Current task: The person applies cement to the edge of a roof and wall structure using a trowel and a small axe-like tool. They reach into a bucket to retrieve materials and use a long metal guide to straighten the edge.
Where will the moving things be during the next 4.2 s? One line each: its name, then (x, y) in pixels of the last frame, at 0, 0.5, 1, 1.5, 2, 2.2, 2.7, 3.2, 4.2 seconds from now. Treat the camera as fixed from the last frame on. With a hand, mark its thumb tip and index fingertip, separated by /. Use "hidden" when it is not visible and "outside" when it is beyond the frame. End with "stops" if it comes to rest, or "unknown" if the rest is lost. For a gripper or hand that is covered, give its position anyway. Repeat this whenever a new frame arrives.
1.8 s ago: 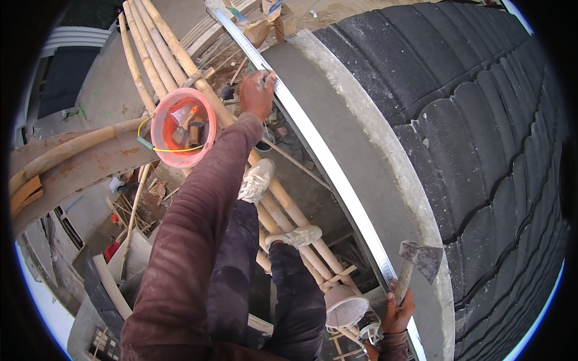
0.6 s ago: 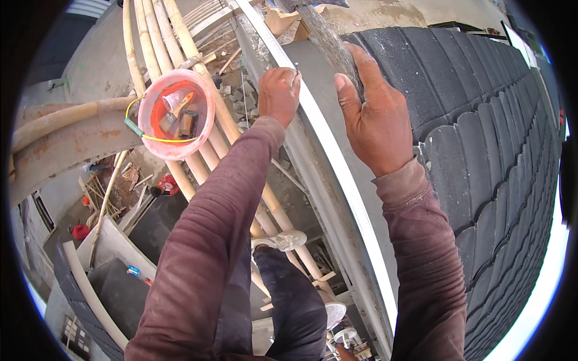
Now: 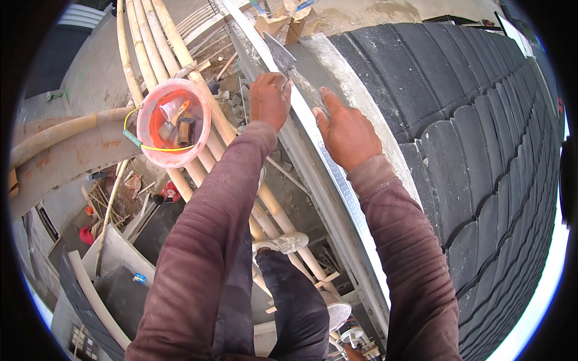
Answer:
small hatchet with wooden handle: (296, 74) (298, 75) (289, 70) (297, 78) (294, 73) (301, 71) (294, 78) (296, 77) (292, 235)
left hand: (289, 86)/(285, 82) (291, 87)/(286, 82) (289, 89)/(284, 82) (300, 96)/(257, 87) (296, 94)/(258, 87) (299, 96)/(259, 86) (295, 96)/(259, 86) (297, 96)/(261, 87) (260, 184)/(245, 177)
right hand: (319, 115)/(327, 94) (321, 114)/(328, 94) (315, 114)/(321, 90) (323, 118)/(328, 94) (321, 113)/(327, 93) (323, 114)/(330, 90) (318, 121)/(325, 99) (319, 119)/(326, 97) (296, 281)/(308, 262)

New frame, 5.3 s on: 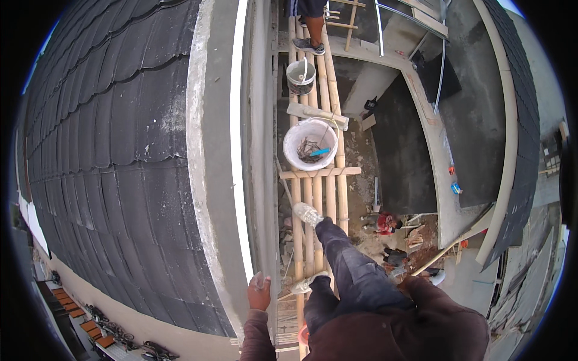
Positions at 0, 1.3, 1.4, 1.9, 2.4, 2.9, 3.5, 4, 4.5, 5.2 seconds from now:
steel trowel with wooden handle: (301, 79) (301, 79) (301, 79) (301, 79) (301, 79) (301, 79) (300, 77) (306, 72) (314, 54) (320, 55)
left hand: (269, 278)/(260, 274) (293, 178)/(287, 179) (293, 174)/(285, 172) (248, 121)/(246, 118) (231, 70)/(228, 65) (235, 43)/(223, 38) (235, 37)/(213, 36) (238, 36)/(215, 37) (238, 40)/(216, 39) (238, 37)/(210, 39)
right hand: (394, 287)/(403, 286) (325, 154)/(325, 155) (326, 154)/(326, 155) (352, 226)/(355, 222) (370, 242)/(377, 244) (337, 140)/(340, 140) (298, 82)/(293, 96) (306, 83)/(304, 89) (339, 79)/(331, 79) (311, 73)/(311, 77)

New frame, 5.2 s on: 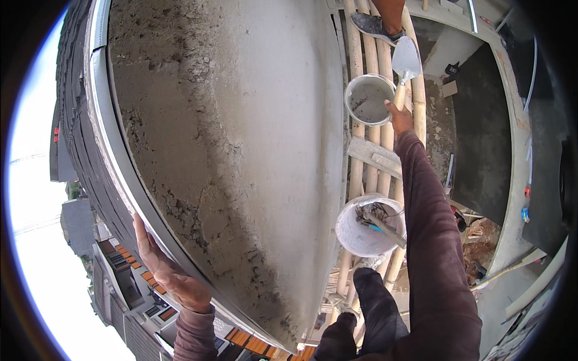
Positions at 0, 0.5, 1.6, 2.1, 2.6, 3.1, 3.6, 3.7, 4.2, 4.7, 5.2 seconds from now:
steel trowel with wooden handle: (404, 72) (413, 54) outside (310, 354) (336, 334) (345, 337) (292, 335) (289, 339) (278, 343) (248, 349) (242, 342)
small grey bucket with white handle: (371, 99) (386, 113) (313, 346) (333, 332) (354, 321) (327, 357) hidden hidden hidden hidden hidden
left hand: (159, 276)/(133, 222) (165, 276)/(138, 218) (315, 357)/(326, 350) (337, 344)/(341, 341) (353, 330)/(357, 331) (301, 346)/(301, 342) (238, 309)/(222, 297) (241, 308)/(227, 291) (242, 302)/(229, 284) (246, 303)/(233, 283) (241, 302)/(231, 280)
right hand: (385, 99)/(385, 101) (396, 101)/(396, 100) outside outside/(333, 356) (355, 349)/(355, 340) (372, 333)/(379, 328) (314, 323)/(320, 314) (308, 328)/(313, 318) (297, 330)/(304, 321) (271, 334)/(277, 322) (264, 329)/(270, 319)

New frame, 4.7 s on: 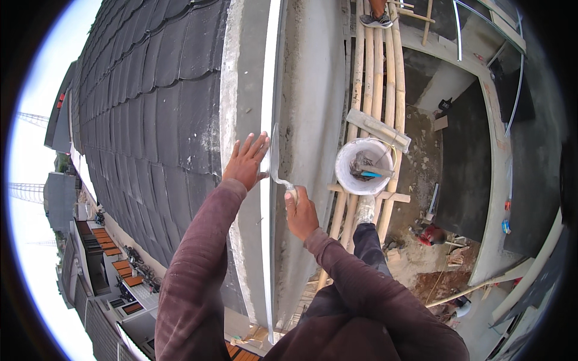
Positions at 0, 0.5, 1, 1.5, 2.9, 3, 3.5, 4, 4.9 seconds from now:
steel trowel with wooden handle: (276, 171) (269, 171) (273, 145) (283, 182) (278, 1) (280, 2) (278, 12) (271, 16) (303, 34)
left hand: (265, 177)/(266, 141) (260, 177)/(263, 144) (267, 176)/(265, 146) (270, 175)/(273, 138) (262, 96)/(270, 73) (262, 96)/(270, 74) (264, 94)/(271, 74) (261, 98)/(266, 78) (266, 94)/(272, 75)
right hand: (288, 194)/(293, 190) (281, 193)/(286, 190) (283, 166)/(289, 166) (288, 206)/(291, 207) (283, 12)/(283, 19) (282, 16)/(283, 23) (280, 23)/(282, 33) (274, 26)/(274, 42) (313, 46)/(312, 59)

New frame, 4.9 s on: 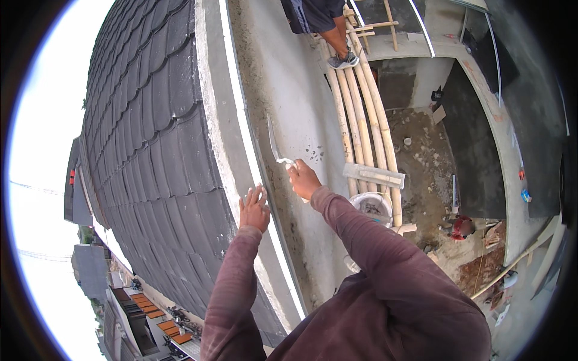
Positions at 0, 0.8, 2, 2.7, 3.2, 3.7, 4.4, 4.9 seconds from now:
steel trowel with wooden handle: (275, 152) (256, 159) (264, 149) (254, 135) (261, 181) (274, 183) (292, 187) (289, 180)
left hand: (265, 208)/(264, 188) (260, 215)/(259, 195) stops
right hand: (287, 165)/(291, 170) (278, 168)/(284, 172) (279, 157)/(286, 162) (268, 143)/(276, 148) (279, 187)/(288, 188) (288, 192)/(298, 196) (304, 199)/(312, 202) (297, 190)/(305, 194)

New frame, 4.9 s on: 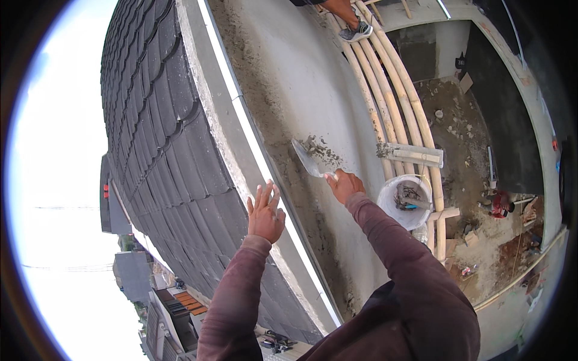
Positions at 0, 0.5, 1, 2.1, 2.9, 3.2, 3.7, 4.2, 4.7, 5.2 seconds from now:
steel trowel with wooden handle: (312, 167) (311, 170) (306, 165) (266, 140) (255, 127) (272, 125) (254, 103) (284, 108) (427, 215) (451, 241)
left hand: (277, 214)/(275, 187) (276, 212)/(275, 187) (275, 213)/(273, 187) (276, 216)/(275, 187) (278, 216)/(276, 189) (279, 216)/(276, 188) (281, 219)/(277, 191) (283, 218)/(279, 189) (296, 206)/(286, 181) (272, 158)/(264, 153)
right hand: (321, 178)/(332, 181) (322, 177)/(332, 181) (316, 172)/(328, 178) (283, 147)/(296, 149) (277, 133)/(289, 137) (288, 132)/(301, 136) (273, 110)/(287, 116) (298, 114)/(312, 121) (434, 222)/(445, 220) (454, 261)/(464, 255)

